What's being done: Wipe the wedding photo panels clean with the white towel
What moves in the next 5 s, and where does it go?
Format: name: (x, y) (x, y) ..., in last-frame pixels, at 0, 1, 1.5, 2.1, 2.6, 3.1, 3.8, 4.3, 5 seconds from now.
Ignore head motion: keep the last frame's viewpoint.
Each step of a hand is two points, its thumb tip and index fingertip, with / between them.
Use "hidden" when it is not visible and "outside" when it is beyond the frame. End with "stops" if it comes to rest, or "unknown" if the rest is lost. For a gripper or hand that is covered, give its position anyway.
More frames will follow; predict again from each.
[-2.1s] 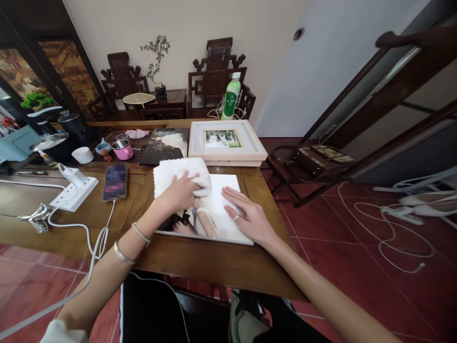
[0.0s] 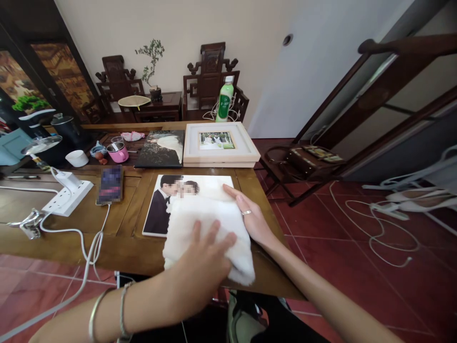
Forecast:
white fluffy towel: (208, 236) (206, 184) (158, 181) (158, 223) (163, 178) (154, 240) (163, 177) (161, 242) (179, 183)
left hand: (220, 273)/(227, 268) (226, 190)/(228, 191) (168, 196)/(176, 193) (152, 247)/(173, 254) (162, 189)/(171, 194) (138, 272)/(163, 284) (163, 184)/(172, 191) (151, 277)/(174, 288) (184, 196)/(193, 200)
right hand: (237, 195)/(224, 187) (221, 207)/(213, 198) stops

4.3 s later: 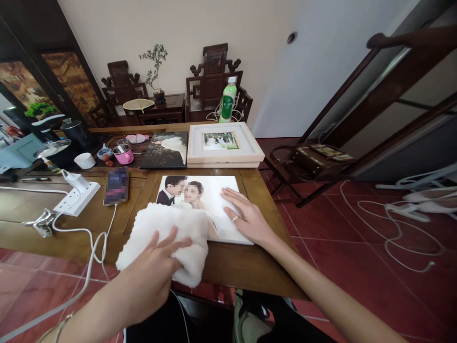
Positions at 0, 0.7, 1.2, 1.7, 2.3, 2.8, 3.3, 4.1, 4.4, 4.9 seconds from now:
white fluffy towel: (166, 240) (183, 183) (188, 229) (193, 191) (193, 219) (209, 213) (183, 230) (177, 181) (164, 179) (160, 228)
left hand: (157, 274)/(179, 285) (188, 196)/(196, 200) (191, 257)/(207, 255) (201, 210)/(210, 205) (199, 244)/(211, 241) (214, 239)/(226, 238) (185, 257)/(205, 260) (188, 191)/(194, 198) (166, 195)/(177, 194) (155, 256)/(175, 262)
right hand: (224, 208)/(216, 195) (224, 207)/(217, 195) (224, 208)/(217, 196) (226, 207)/(221, 191) (228, 205)/(219, 191) (240, 194)/(229, 184) (223, 207)/(217, 193) stops

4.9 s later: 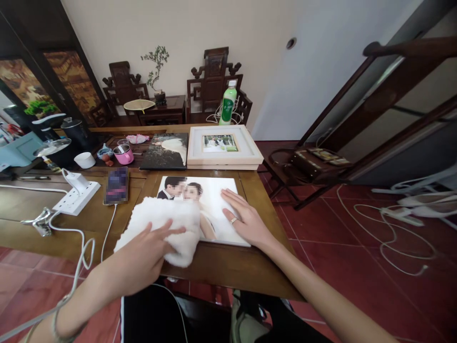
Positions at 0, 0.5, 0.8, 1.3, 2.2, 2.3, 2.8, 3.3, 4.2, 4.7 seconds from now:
white fluffy towel: (161, 229) (166, 179) (161, 219) (166, 184) (170, 207) (172, 192) (170, 203) (181, 189) (191, 197) (191, 198)
left hand: (155, 256)/(175, 263) (177, 187)/(182, 190) (166, 241)/(176, 245) (175, 194)/(184, 192) (170, 226)/(186, 229) (175, 209)/(187, 210) (169, 224)/(182, 230) (187, 206)/(199, 205) (199, 215)/(214, 211) (196, 218)/(210, 219)

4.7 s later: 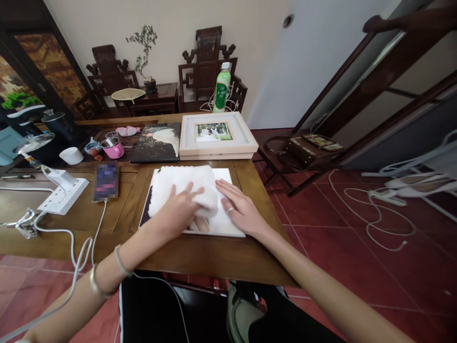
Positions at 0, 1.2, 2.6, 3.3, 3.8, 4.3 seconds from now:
white fluffy towel: (184, 191) (170, 218) (150, 197) (155, 174) (159, 249) (161, 181)
left hand: (189, 212)/(204, 212) (174, 236)/(184, 238) (153, 213)/(168, 215) (164, 186)/(173, 186) (168, 278)/(165, 298) (169, 197)/(180, 193)
right hand: (222, 198)/(211, 185) (219, 200)/(211, 186) (221, 201)/(211, 186) (214, 205)/(211, 186) (214, 204)/(210, 186) (214, 202)/(211, 184)

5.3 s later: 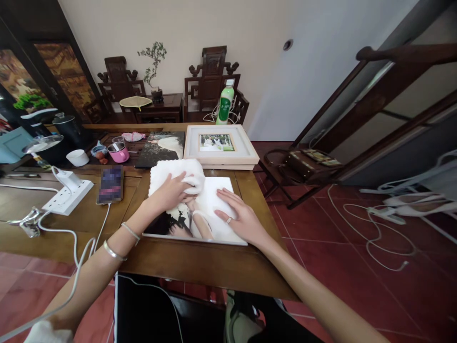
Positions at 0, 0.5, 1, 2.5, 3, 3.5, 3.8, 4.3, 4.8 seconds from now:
white fluffy towel: (177, 180) (180, 250) (184, 182) (182, 244) (211, 185) (168, 182) (163, 182) (174, 237) (163, 181)
left hand: (187, 192)/(196, 192) (187, 278)/(194, 279) (194, 194)/(202, 193) (190, 271)/(203, 267) (231, 189)/(230, 193) (177, 195)/(182, 197) (171, 198)/(180, 195) (172, 264)/(185, 270) (169, 195)/(176, 198)
right hand: (216, 210)/(214, 193) (216, 210)/(213, 193) (221, 207)/(214, 192) (224, 203)/(216, 193) (219, 210)/(214, 198) stops

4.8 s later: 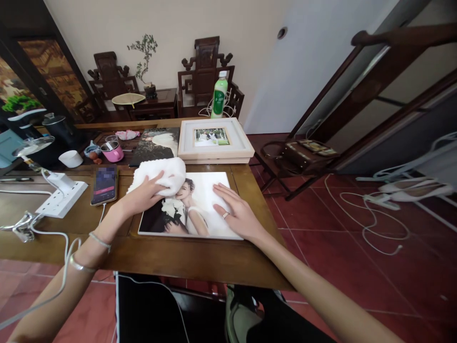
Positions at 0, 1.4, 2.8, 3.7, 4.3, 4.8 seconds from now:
white fluffy towel: (158, 179) (174, 235) (182, 210) (183, 225) (195, 208) (177, 238)
left hand: (164, 193)/(172, 195) (180, 265)/(188, 266) (197, 230)/(204, 227) (189, 253)/(201, 248) (200, 234)/(213, 236) (189, 264)/(201, 267)
right hand: (215, 205)/(209, 189) (214, 205)/(209, 190) (218, 202)/(210, 188) (220, 200)/(210, 188) (229, 191)/(219, 182) (218, 201)/(212, 185)

